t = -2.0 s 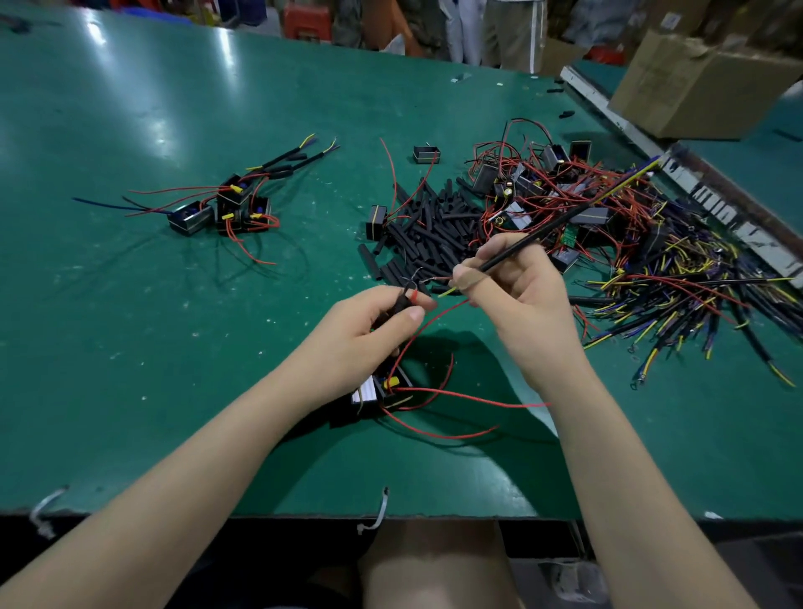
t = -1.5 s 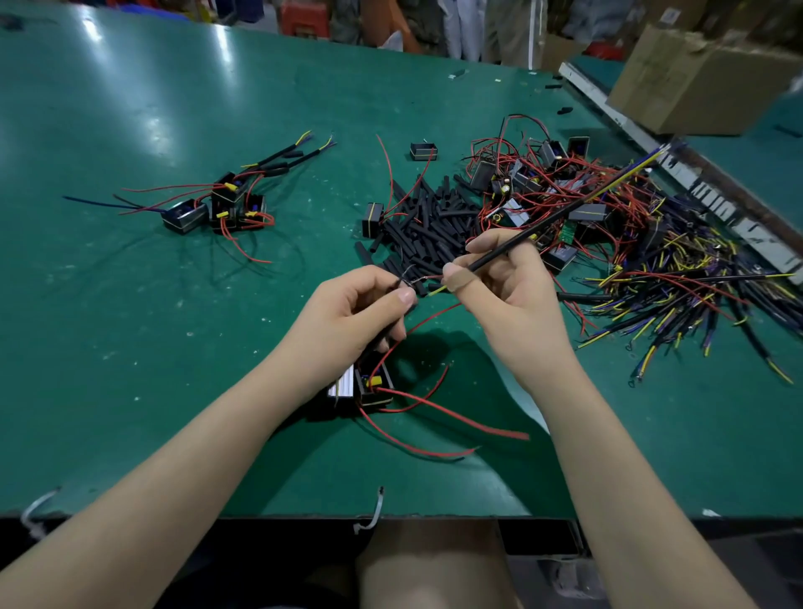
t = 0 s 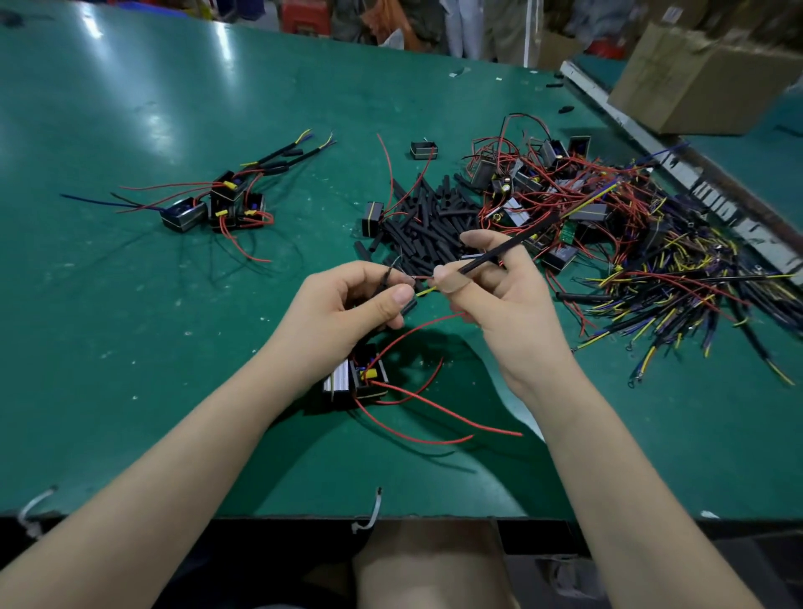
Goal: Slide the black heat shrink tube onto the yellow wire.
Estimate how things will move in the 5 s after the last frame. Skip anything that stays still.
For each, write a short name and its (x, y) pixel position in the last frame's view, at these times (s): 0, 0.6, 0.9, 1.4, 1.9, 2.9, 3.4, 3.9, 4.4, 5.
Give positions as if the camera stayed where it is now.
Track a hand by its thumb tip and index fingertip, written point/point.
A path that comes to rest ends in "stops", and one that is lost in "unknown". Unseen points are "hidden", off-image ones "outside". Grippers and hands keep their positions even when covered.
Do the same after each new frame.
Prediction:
black sleeved cable with yellow and blue wires: (517, 240) (534, 256) (540, 301) (514, 226) (548, 260) (531, 256) (541, 301) (483, 349) (475, 352) (543, 286)
black and silver modules with red wires: (354, 377) (342, 381) (337, 391) (336, 396) (338, 397) (346, 387) (348, 388) (350, 393) (346, 390) (348, 396)
left hand: (410, 291)/(412, 288) (398, 284)/(403, 296) (408, 296)/(407, 309) (419, 315)/(410, 322) (398, 295)/(414, 310) (405, 290)/(405, 301) (404, 289)/(408, 299) (403, 294)/(399, 304) (402, 293)/(392, 306) (409, 304)/(410, 313)
right hand: (434, 271)/(460, 238) (415, 297)/(421, 266) (417, 291)/(407, 272) (428, 306)/(414, 330) (419, 290)/(412, 270) (430, 277)/(417, 292) (418, 285)/(407, 273) (416, 290)/(407, 277) (411, 290)/(397, 295) (420, 313)/(401, 329)

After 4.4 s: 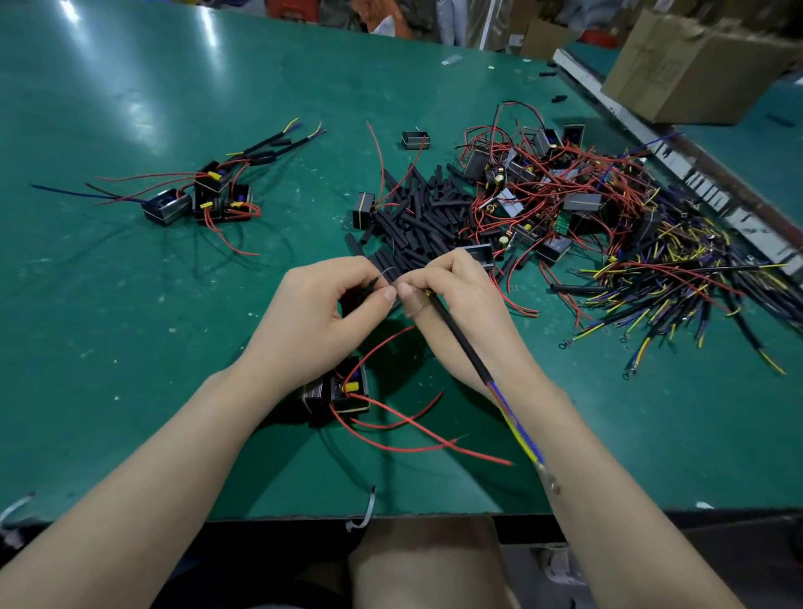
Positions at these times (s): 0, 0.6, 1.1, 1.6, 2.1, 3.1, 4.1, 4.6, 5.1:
black sleeved cable with yellow and blue wires: (467, 348) (535, 281) (507, 344) (508, 335) (510, 251) (495, 251) (503, 259) (491, 258) (482, 256)
left hand: (393, 288)/(383, 302) (400, 300)/(401, 309) (389, 288)/(396, 301) (402, 291)/(404, 310) (395, 297)/(389, 302) (397, 295)/(393, 286) (389, 293)/(392, 266) (393, 294)/(394, 282) (393, 287)/(397, 257)
right hand: (402, 286)/(387, 291) (410, 309)/(391, 326) (404, 283)/(406, 266) (405, 290)/(406, 290) (404, 295)/(400, 311) (405, 277)/(402, 283) (410, 273)/(429, 272) (414, 271)/(426, 270) (413, 267)/(416, 269)

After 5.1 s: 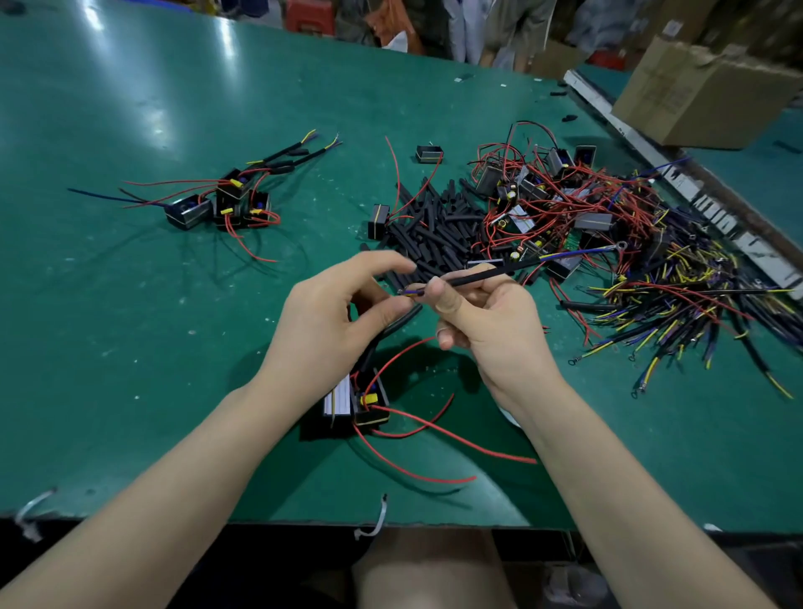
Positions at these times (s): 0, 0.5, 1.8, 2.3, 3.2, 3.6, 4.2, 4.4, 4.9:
black sleeved cable with yellow and blue wires: (498, 271) (501, 272) (492, 307) (496, 314) (497, 306) (483, 330) (510, 301) (500, 325) (510, 313)
left hand: (410, 298)/(415, 269) (404, 294)/(400, 288) (399, 290)/(392, 277) (396, 286)/(405, 267) (393, 288)/(398, 285) (399, 289)/(404, 296) (402, 294)/(410, 296) stops
right hand: (431, 279)/(432, 281) (421, 286)/(430, 289) (414, 287)/(442, 300) (416, 292)/(439, 291) (416, 291)/(403, 286) (420, 292)/(405, 281) (408, 286)/(412, 289) (407, 293)/(406, 291) (409, 304)/(410, 294)

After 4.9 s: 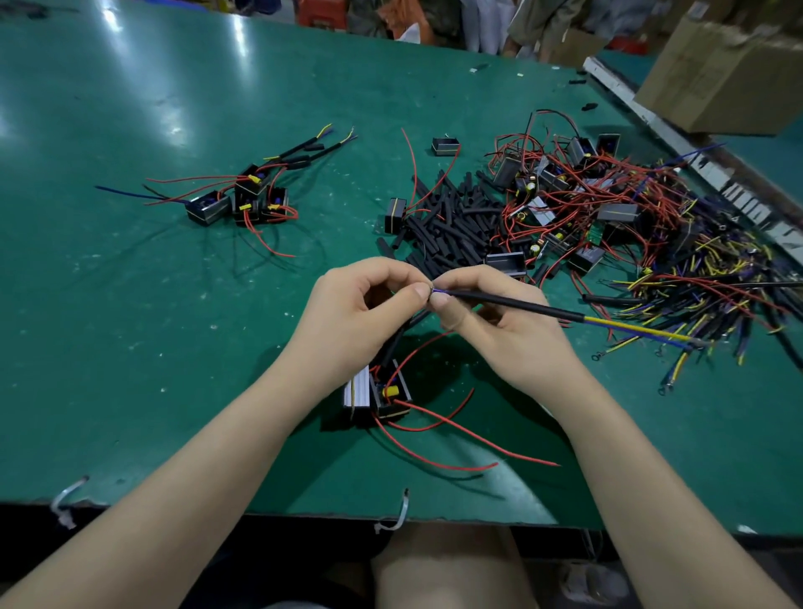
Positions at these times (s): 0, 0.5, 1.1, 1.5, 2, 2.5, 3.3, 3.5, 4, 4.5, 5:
black sleeved cable with yellow and blue wires: (533, 308) (516, 304) (510, 289) (502, 305) (506, 316) (515, 315) (523, 277) (533, 266) (535, 261) (538, 286) (545, 274)
black and silver modules with red wires: (375, 393) (376, 383) (381, 378) (392, 374) (393, 374) (394, 374) (386, 374) (383, 375) (375, 382) (371, 387) (375, 389)
left hand: (427, 287)/(435, 292) (408, 276)/(419, 281) (412, 271)/(413, 275) (426, 279)/(424, 284) (432, 281)/(425, 289) (425, 284)/(424, 289) (419, 277)/(427, 280) (422, 278)/(430, 287) (423, 291)/(434, 298) (411, 335)/(400, 329) (424, 316)/(418, 314)
right hand: (428, 298)/(430, 288) (444, 288)/(445, 285) (431, 279)/(419, 299) (438, 287)/(444, 301) (431, 278)/(428, 286) (432, 273)/(427, 285) (430, 279)/(428, 279) (426, 286)/(431, 281) (430, 291)/(447, 234) (433, 299)/(443, 270) (442, 297)/(444, 287)

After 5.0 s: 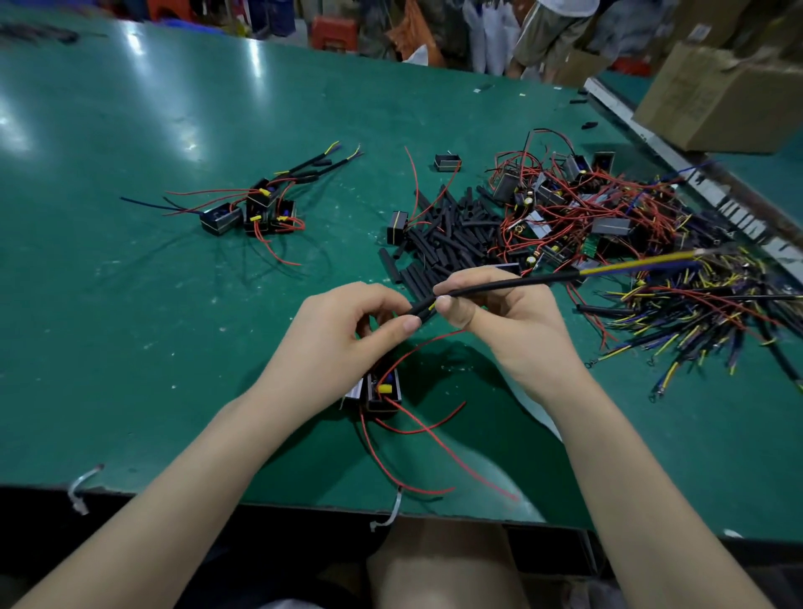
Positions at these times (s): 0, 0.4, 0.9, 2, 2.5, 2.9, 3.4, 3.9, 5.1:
black sleeved cable with yellow and blue wires: (533, 280) (518, 232) (538, 251) (530, 260) (534, 262) (553, 256) (554, 271) (552, 287) (534, 319)
black and silver modules with red wires: (373, 389) (371, 390) (389, 386) (404, 395) (390, 374) (374, 364) (383, 369) (352, 368) (355, 367)
left hand: (420, 320)/(414, 318) (418, 319)/(415, 315) (434, 297)/(429, 291) (447, 288)/(434, 293) (391, 301)/(403, 324) (414, 286)/(419, 290) (429, 297)/(435, 300) (429, 309)/(432, 316) (411, 310)/(407, 316)
right hand: (437, 301)/(438, 292) (466, 266)/(441, 273) (466, 269)/(471, 259) (463, 279)/(493, 262) (475, 269)/(501, 258) (490, 279)/(504, 252) (441, 284)/(440, 288) (448, 316)/(440, 331) (434, 299)/(419, 290)

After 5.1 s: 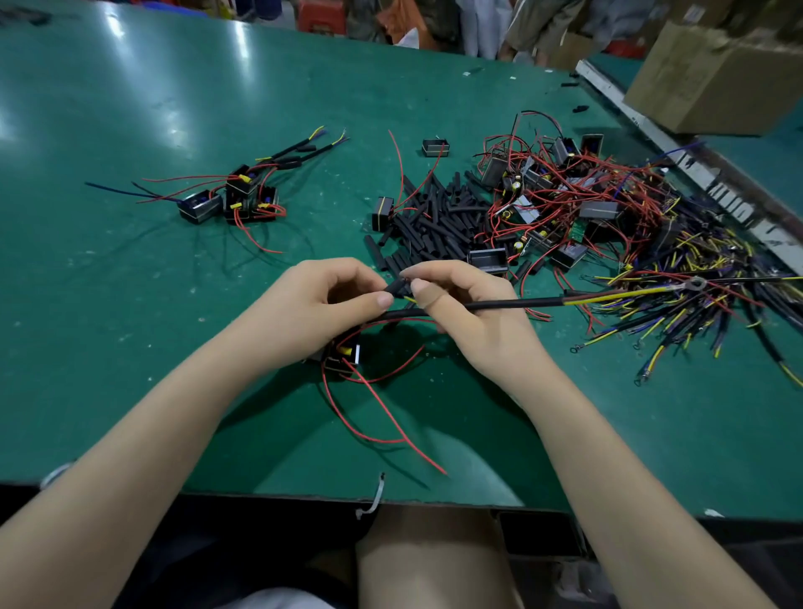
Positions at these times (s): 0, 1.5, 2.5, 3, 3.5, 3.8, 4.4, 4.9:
black sleeved cable with yellow and blue wires: (517, 303) (516, 299) (518, 306) (526, 290) (515, 293) (519, 288) (529, 287) (532, 287)
black and silver modules with red wires: (336, 354) (340, 374) (343, 369) (337, 370) (334, 388) (339, 376) stops
left hand: (393, 296)/(389, 302) (399, 317)/(388, 314) (400, 300)/(388, 306) (395, 299)/(389, 300) (401, 316)/(395, 323) (394, 294)/(390, 307) (412, 301)/(412, 308) (415, 304)/(406, 310)
right hand: (416, 285)/(401, 276) (400, 289)/(403, 291) (406, 289)/(403, 292) (411, 286)/(402, 292) (400, 311)/(402, 320) (405, 284)/(403, 311) (415, 301)/(403, 310) (423, 295)/(414, 307)

